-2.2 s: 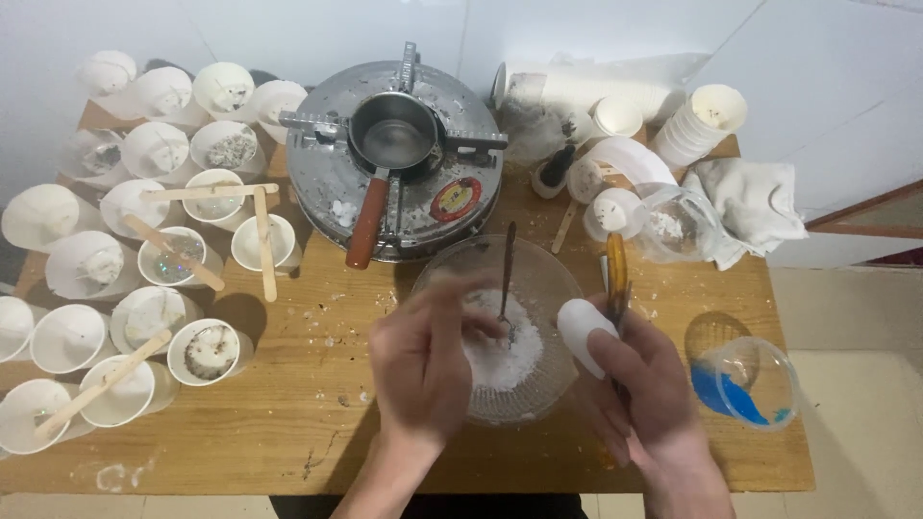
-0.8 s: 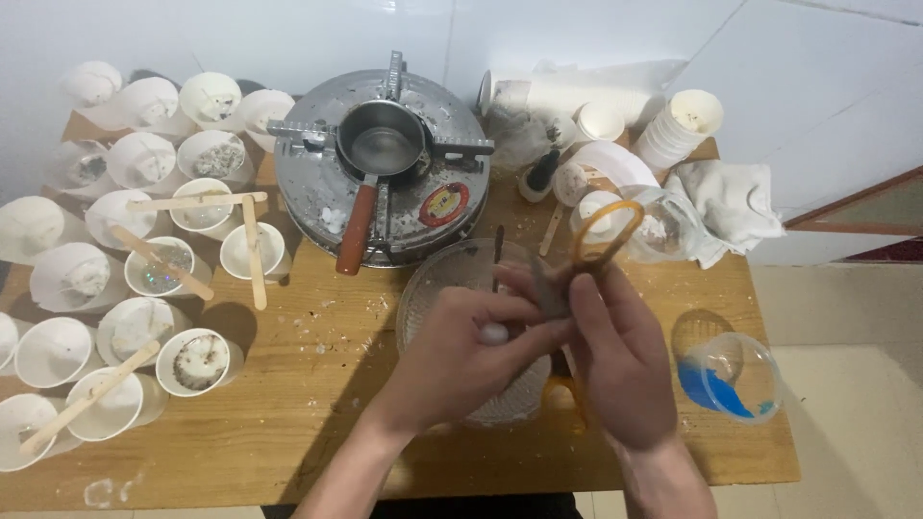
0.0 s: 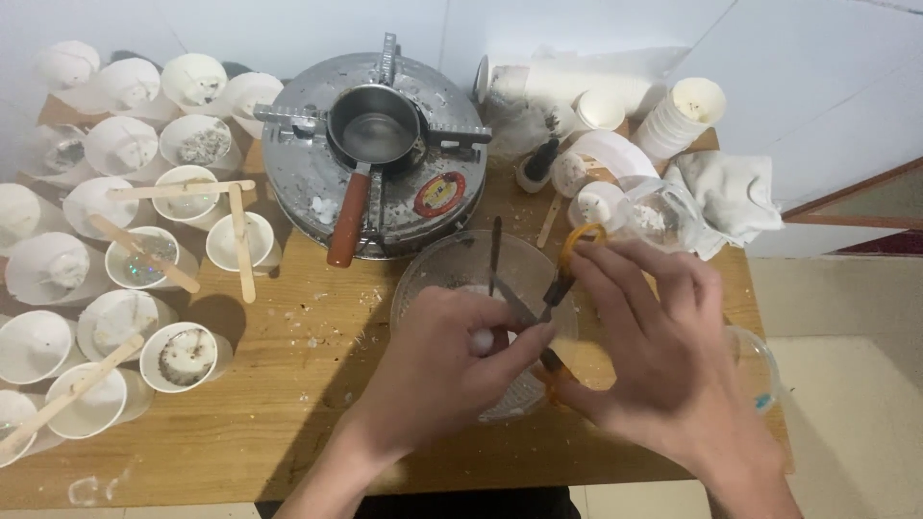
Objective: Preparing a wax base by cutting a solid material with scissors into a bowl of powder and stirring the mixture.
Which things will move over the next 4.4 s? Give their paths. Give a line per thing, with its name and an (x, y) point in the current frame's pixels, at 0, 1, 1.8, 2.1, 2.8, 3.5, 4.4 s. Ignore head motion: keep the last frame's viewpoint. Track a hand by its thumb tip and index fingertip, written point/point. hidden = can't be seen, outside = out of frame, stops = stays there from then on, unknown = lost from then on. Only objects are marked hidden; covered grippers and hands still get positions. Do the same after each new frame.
orange-handled scissors: (542, 323) (540, 308) (578, 283) (597, 270) (569, 277) (542, 410) (527, 411)
white wax chunk: (482, 340) (489, 296) (507, 292) (515, 309) (503, 327) (481, 318) (469, 311)
left hand: (553, 330)/(526, 359) (419, 257)/(488, 238) (514, 272)/(522, 269) (511, 311)/(527, 302) (528, 348)/(545, 301) (486, 330)/(470, 296) (444, 324)/(453, 305)
right hand: (547, 370)/(578, 255) (498, 330)/(514, 312) (514, 312)/(528, 279) (531, 312)/(532, 290) (510, 326)/(513, 303) (517, 462)/(558, 447) (510, 453)/(561, 479)

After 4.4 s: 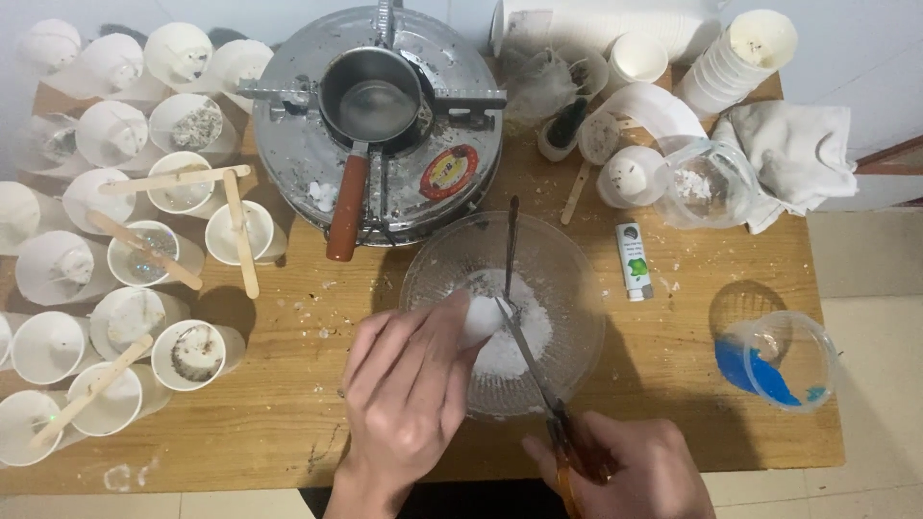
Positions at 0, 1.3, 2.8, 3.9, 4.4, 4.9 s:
orange-handled scissors: (551, 404) (552, 411) (553, 413) (553, 414) (546, 420) (542, 421)
white wax chunk: (482, 317) (494, 319) (499, 323) (499, 329) (501, 334) (487, 328)
left hand: (454, 332)/(463, 310) (470, 325)/(476, 310) (475, 329)/(478, 316) (481, 337)/(483, 324) (484, 332)/(485, 329) (478, 337)/(473, 327)
right hand: (532, 448)/(587, 477) (528, 460)/(587, 483) (524, 458)/(590, 478) (524, 461)/(601, 481) (515, 484)/(586, 485) (524, 468)/(583, 487)

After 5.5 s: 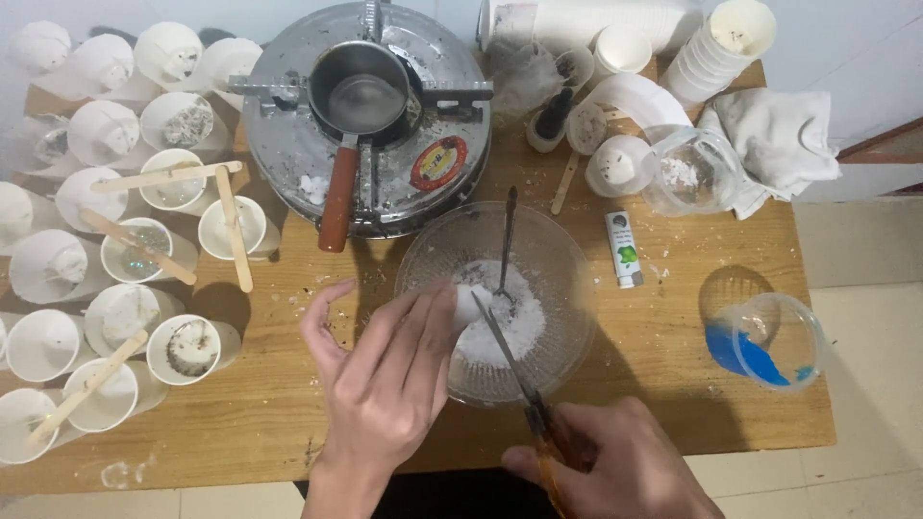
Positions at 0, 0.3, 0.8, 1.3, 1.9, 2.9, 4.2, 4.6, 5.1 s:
orange-handled scissors: (531, 401) (536, 397) (530, 392) (570, 371) (557, 362) (559, 372) stops
white wax chunk: (467, 304) (486, 315) (479, 310) (478, 316) (496, 305) (486, 301) stops
left hand: (456, 311)/(453, 308) (474, 316)/(469, 316) (459, 314)/(465, 314) (465, 325)/(487, 295) (475, 310)/(510, 284) (468, 304)/(500, 297) (465, 306)/(489, 308) (469, 315)/(486, 287) (470, 308)/(492, 288)
right hand: (508, 457)/(580, 472) (505, 465)/(573, 460) (508, 450)/(573, 459) (535, 431)/(612, 401) (550, 404)/(615, 411) (547, 407)/(617, 421) (556, 418)/(611, 425) (543, 418)/(602, 421) (533, 430)/(610, 431)

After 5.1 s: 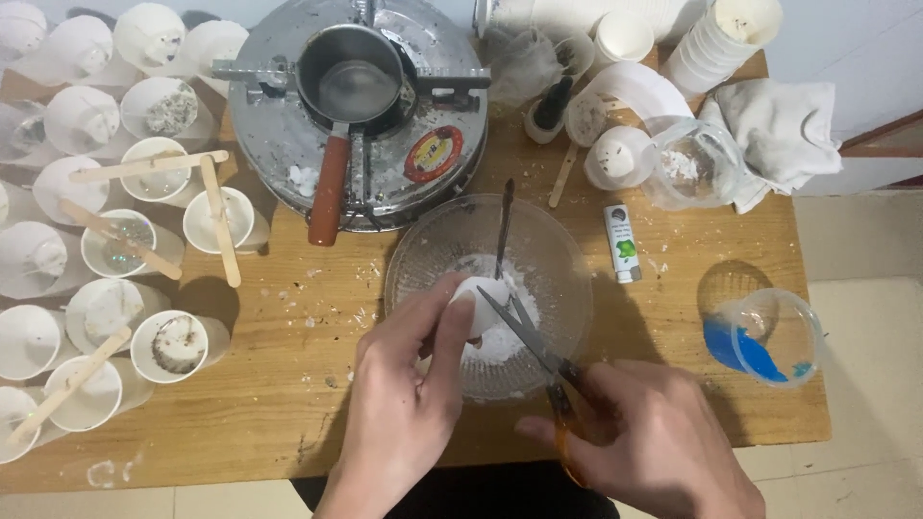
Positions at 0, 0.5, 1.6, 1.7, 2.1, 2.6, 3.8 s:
orange-handled scissors: (551, 369) (553, 371) (546, 376) (547, 378) (536, 380) (525, 367) (549, 336)
white wax chunk: (480, 303) (469, 303) (472, 315) (470, 315) (464, 316) (445, 305) (477, 285)
left hand: (464, 306)/(487, 284) (457, 305)/(471, 279) (451, 320)/(471, 293) (450, 320)/(466, 290) (438, 320)/(460, 289) (426, 307)/(446, 282) (456, 289)/(465, 257)
right hand: (528, 427)/(606, 428) (545, 411)/(604, 430) (533, 423)/(604, 440) (534, 425)/(600, 440) (516, 436)/(590, 433) (525, 418)/(595, 429) (520, 416)/(590, 407)

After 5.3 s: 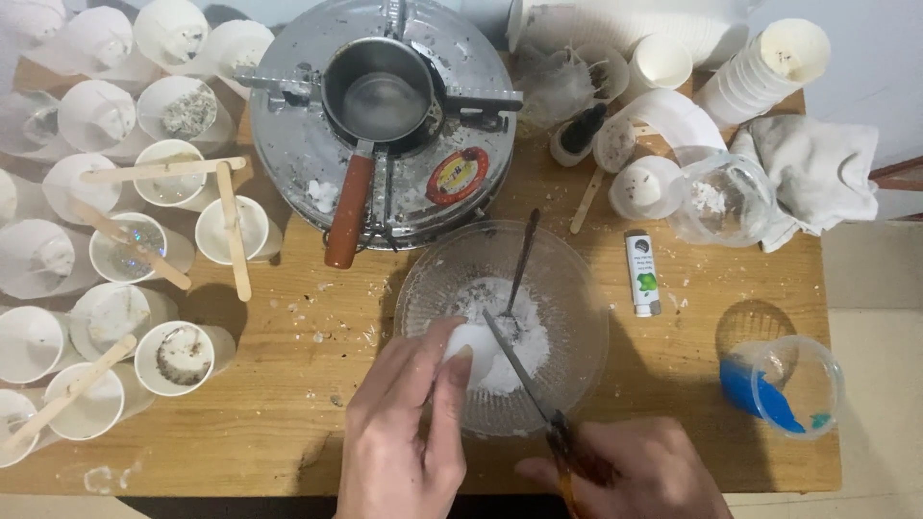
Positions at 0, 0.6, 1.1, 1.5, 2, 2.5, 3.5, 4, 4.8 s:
orange-handled scissors: (551, 425) (556, 358) (475, 382) stops
white wax chunk: (470, 352) (447, 358) (402, 376) (368, 380) (356, 384) stops
left hand: (458, 365)/(463, 320) (457, 379)/(438, 335) (409, 396)/(400, 347) (355, 397)/(366, 352) (343, 410)/(349, 354) (344, 403)/(347, 351) stops
right hand: (528, 475)/(601, 483) (595, 409)/(614, 379) (611, 308)/(600, 316) (556, 258)/(551, 243) (547, 254)/(551, 247) (536, 263)/(544, 252) (522, 270)/(532, 243) (521, 251)/(526, 251) (538, 262)/(546, 248)

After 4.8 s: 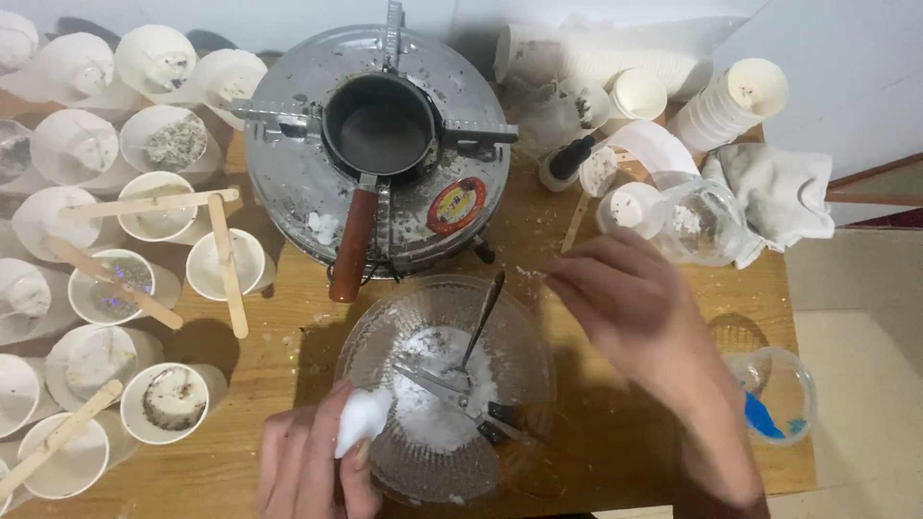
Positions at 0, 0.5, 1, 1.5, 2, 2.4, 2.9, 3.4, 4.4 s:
right hand: (541, 292)/(548, 278) (528, 299)/(518, 273) (552, 283)/(543, 286) (569, 279)/(543, 252) (548, 299)/(522, 259) (542, 306)/(531, 271) (557, 311)/(519, 238) (544, 304)/(530, 278) (483, 374)/(461, 351)

